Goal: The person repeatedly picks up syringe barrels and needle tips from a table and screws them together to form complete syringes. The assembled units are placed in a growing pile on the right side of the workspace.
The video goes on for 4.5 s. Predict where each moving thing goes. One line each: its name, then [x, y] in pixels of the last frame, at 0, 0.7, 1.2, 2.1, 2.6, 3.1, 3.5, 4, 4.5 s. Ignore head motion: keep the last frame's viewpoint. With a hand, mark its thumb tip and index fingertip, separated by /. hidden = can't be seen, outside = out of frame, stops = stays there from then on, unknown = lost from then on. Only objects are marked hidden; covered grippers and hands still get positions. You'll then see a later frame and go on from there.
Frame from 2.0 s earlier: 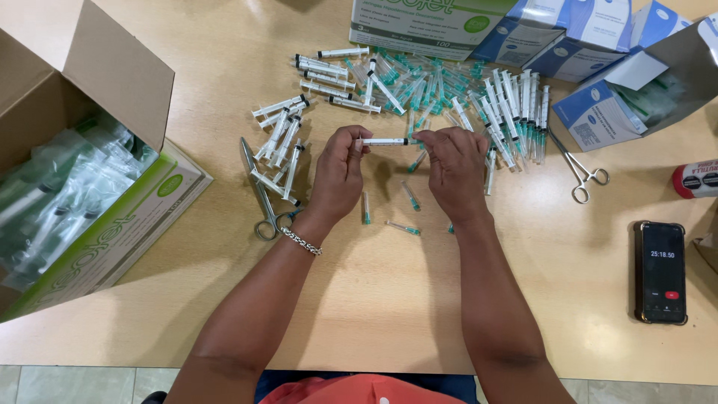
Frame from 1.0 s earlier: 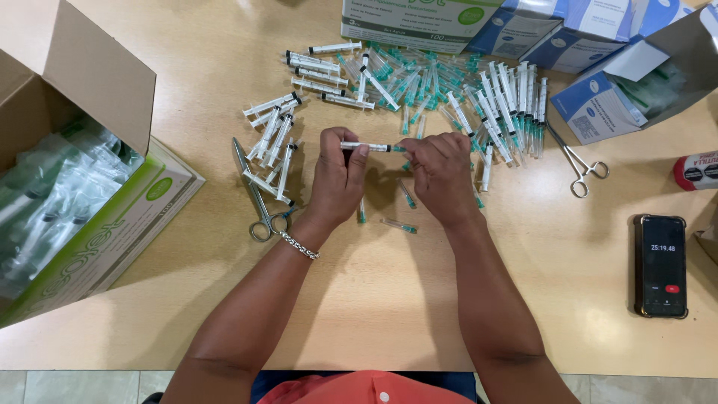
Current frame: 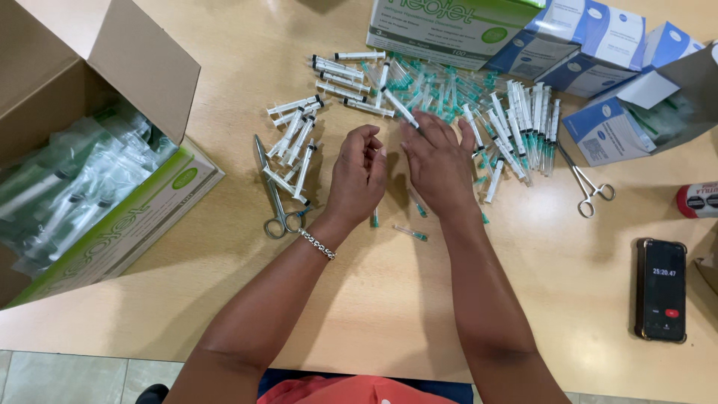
clear syringe barrel: [399, 108] [376, 130] [392, 145] [393, 149] [385, 151] [408, 128] hidden hidden hidden
clear syringe barrel: [368, 108] [368, 108] [368, 108] [368, 108] [368, 108] [368, 108] [368, 108] [383, 113] [341, 135]
capped needle with green hub: hidden [433, 136] [425, 138] [421, 146] [416, 151] [452, 135] hidden hidden hidden
left hand: [379, 150]/[375, 130] [372, 145]/[373, 111] [381, 152]/[396, 134] [379, 156]/[396, 145] [392, 155]/[387, 149] [385, 151]/[373, 119] [376, 153]/[380, 134] [364, 146]/[361, 124] [345, 129]/[360, 134]
right hand: [403, 143]/[401, 123] [434, 135]/[441, 121] [428, 137]/[433, 138] [428, 141]/[421, 141] [416, 150]/[414, 147] [455, 134]/[451, 130] [528, 124]/[550, 110] [381, 154]/[386, 139] [396, 154]/[394, 149]

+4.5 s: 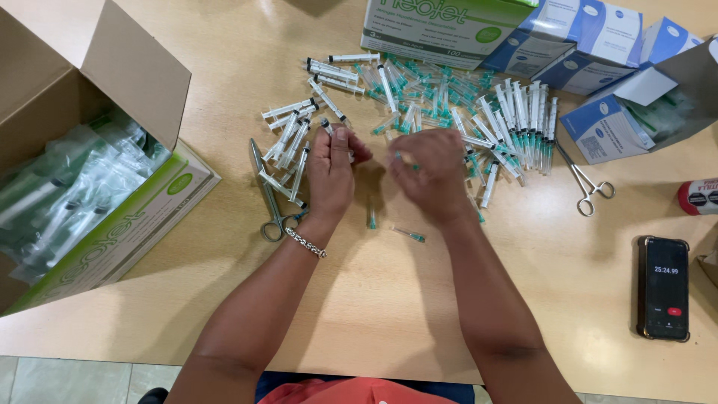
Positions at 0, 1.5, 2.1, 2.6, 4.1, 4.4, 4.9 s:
clear syringe barrel: [335, 137] [406, 154] [403, 155] [396, 159] [487, 90] [529, 92] [523, 96]
capped needle with green hub: [402, 156] [438, 148] [435, 147] [433, 145] [508, 130] [529, 134] hidden
left hand: [339, 131]/[355, 135] [393, 157]/[404, 144] [388, 160]/[400, 145] [388, 165]/[404, 146] [375, 151]/[371, 130] [367, 147]/[368, 130] [371, 151]/[376, 136]
right hand: [390, 156]/[388, 151] [427, 146]/[427, 146] [426, 143]/[424, 145] [423, 148]/[434, 137] [509, 133]/[513, 139] [513, 136]/[533, 133] [423, 149]/[425, 144]

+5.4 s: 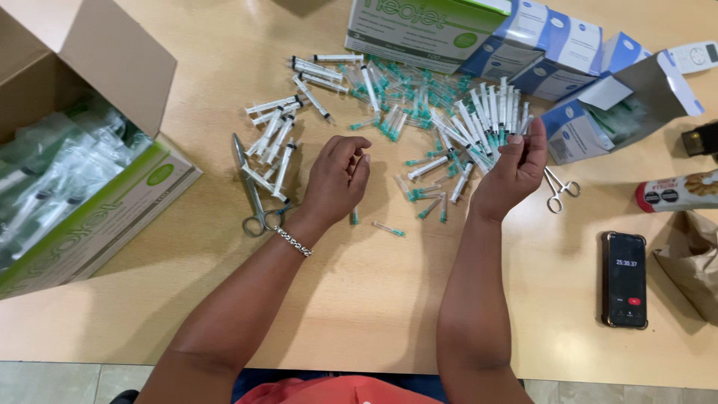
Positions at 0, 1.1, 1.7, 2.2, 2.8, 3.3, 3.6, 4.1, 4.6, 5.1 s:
clear syringe barrel: [427, 168] hidden [400, 134] [471, 124] [459, 134] hidden hidden hidden hidden hidden
clear syringe barrel: [312, 98] [312, 98] [312, 98] [312, 98] [312, 98] [312, 98] [312, 104] [403, 145] [399, 148] [398, 148]
capped needle with green hub: [454, 155] hidden hidden [473, 156] [455, 164] hidden hidden hidden hidden hidden
capped needle with green hub: hidden [429, 140] [535, 146] [545, 148] [533, 146] [473, 137] [445, 136] [436, 137] [432, 142] [425, 143]
left hand: [363, 156]/[366, 145] [378, 160]/[382, 153] [399, 146]/[393, 139] [468, 135]/[468, 119] [459, 207]/[451, 194] [364, 157]/[365, 148] [311, 121]/[315, 113] [400, 148]/[407, 138] [393, 153]/[402, 144] [394, 153]/[400, 145]
right hand: [517, 140]/[536, 124] [436, 134]/[435, 129] [546, 143]/[552, 141] [558, 145]/[560, 142] [548, 141]/[550, 138] [481, 130]/[487, 129] [447, 133]/[452, 130] [450, 130]/[449, 130] [446, 132]/[445, 134] [428, 134]/[432, 137]

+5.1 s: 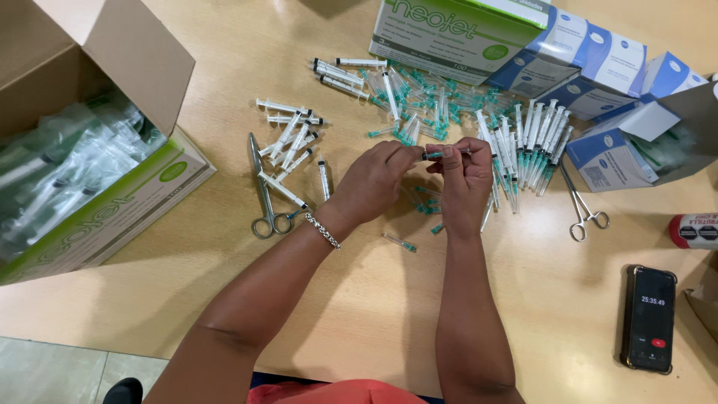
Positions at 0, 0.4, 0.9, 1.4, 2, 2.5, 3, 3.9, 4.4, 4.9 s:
clear syringe barrel: [390, 95] [390, 95] [390, 95] [390, 95] [390, 95] [390, 95] [390, 95] [390, 95] [393, 95] [431, 144]
clear syringe barrel: [416, 157] [524, 111] [533, 122] hidden hidden hidden hidden hidden hidden hidden
clear syringe barrel: [324, 180] [352, 161] [393, 134] [401, 151] [403, 159] [401, 160] [403, 160] [518, 121] hidden hidden
capped needle with green hub: [445, 154] [540, 150] hidden hidden hidden hidden hidden hidden hidden hidden
capped needle with green hub: hidden hidden [418, 131] [434, 149] [435, 154] [434, 156] [429, 157] [524, 160] hidden hidden
left hand: [412, 162]/[419, 154] [349, 153]/[313, 146] [390, 138]/[386, 134] [400, 152]/[404, 143] [404, 159]/[412, 151] [404, 161]/[412, 153] [402, 157]/[406, 150] [382, 144]/[388, 128] [359, 134]/[363, 103] [369, 130]/[368, 129]
right hand: [449, 145]/[453, 149] [541, 148]/[549, 153] [416, 159]/[415, 138] [451, 150]/[441, 134] [454, 147]/[449, 144] [452, 146]/[448, 145] [436, 151]/[441, 152] [517, 148]/[535, 149] [386, 109]/[397, 90] [444, 163]/[437, 150]

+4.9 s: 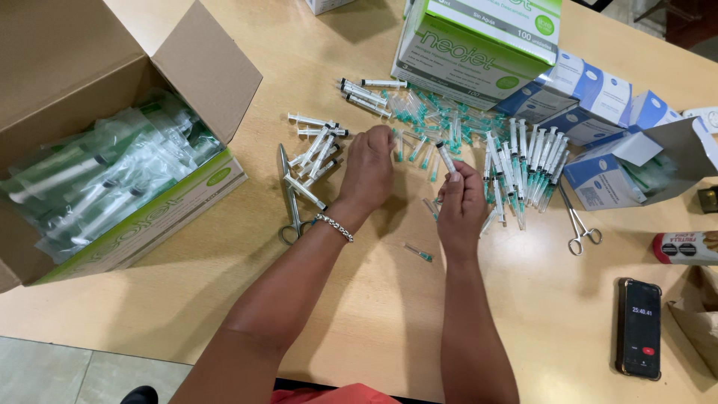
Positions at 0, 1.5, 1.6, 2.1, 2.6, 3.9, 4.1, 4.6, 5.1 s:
clear syringe barrel: [448, 160] [529, 161] hidden hidden hidden hidden hidden hidden hidden
clear syringe barrel: hidden hidden hidden hidden [426, 163] [446, 165] [532, 135] [524, 134] hidden
clear syringe barrel: hidden hidden hidden hidden [352, 149] [352, 149] [362, 149] [387, 149] [411, 149]
capped needle with green hub: [392, 139] [538, 182] hidden hidden hidden hidden hidden hidden hidden
capped needle with green hub: hidden hidden hidden [451, 173] [466, 167] [483, 170] [545, 174] hidden hidden
left hand: [390, 145]/[389, 144] [361, 140]/[353, 114] [357, 147]/[339, 118] [367, 142]/[371, 134] [429, 169]/[421, 158] [435, 182]/[432, 143] [382, 148]/[380, 131] [377, 149]/[384, 136] [404, 155]/[413, 142]
right hand: [460, 178]/[453, 166] [536, 181]/[558, 167] [525, 180]/[553, 167] [450, 176]/[459, 168] [468, 168]/[467, 165] [491, 168]/[486, 172] [544, 177]/[551, 179] [422, 173]/[422, 151] [454, 167]/[450, 151]

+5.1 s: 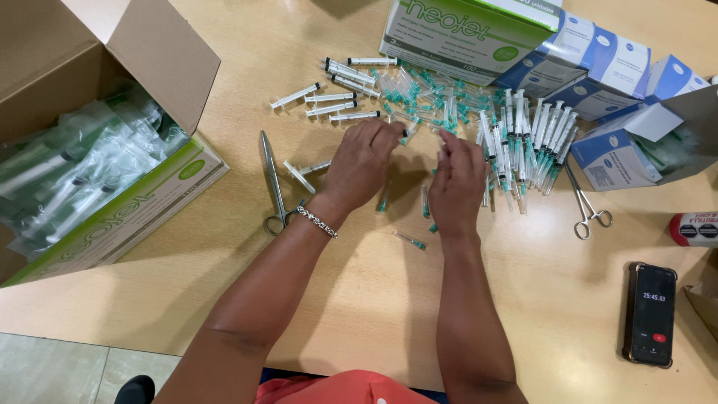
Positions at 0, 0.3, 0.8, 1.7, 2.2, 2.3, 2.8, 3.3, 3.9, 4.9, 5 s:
clear syringe barrel: [399, 134] [414, 149] [415, 152] [523, 117] [520, 112] hidden hidden hidden hidden hidden hidden
clear syringe barrel: [355, 116] [355, 116] [355, 116] [358, 117] [386, 126] [402, 139] [414, 150] [415, 154] [517, 116] stops
clear syringe barrel: [300, 178] [300, 178] [300, 178] [300, 178] [300, 178] [300, 178] [300, 178] [300, 178] hidden [370, 115] [369, 106]
capped needle with green hub: [442, 144] [450, 154] [448, 155] [540, 159] hidden hidden hidden hidden hidden hidden hidden
capped needle with green hub: hidden hidden hidden [444, 167] [442, 164] [449, 154] [444, 156] [440, 159] [531, 151] hidden hidden
left hand: [393, 140]/[403, 125] [403, 150]/[418, 140] [409, 154]/[423, 141] [358, 133]/[366, 110] [375, 130]/[384, 127] [388, 140]/[399, 134] [399, 150]/[411, 145] [398, 154]/[413, 149] [373, 159]/[348, 119] [372, 110]/[376, 106] [375, 112]/[378, 101]
right hand: [447, 151]/[442, 133] [450, 152]/[450, 151] [451, 152]/[454, 152] [537, 154]/[544, 152] [442, 163]/[449, 163] [449, 154]/[454, 155] [448, 155]/[445, 154] [444, 158]/[442, 157] [535, 161]/[537, 150] [406, 142]/[408, 132] [410, 141]/[409, 135]

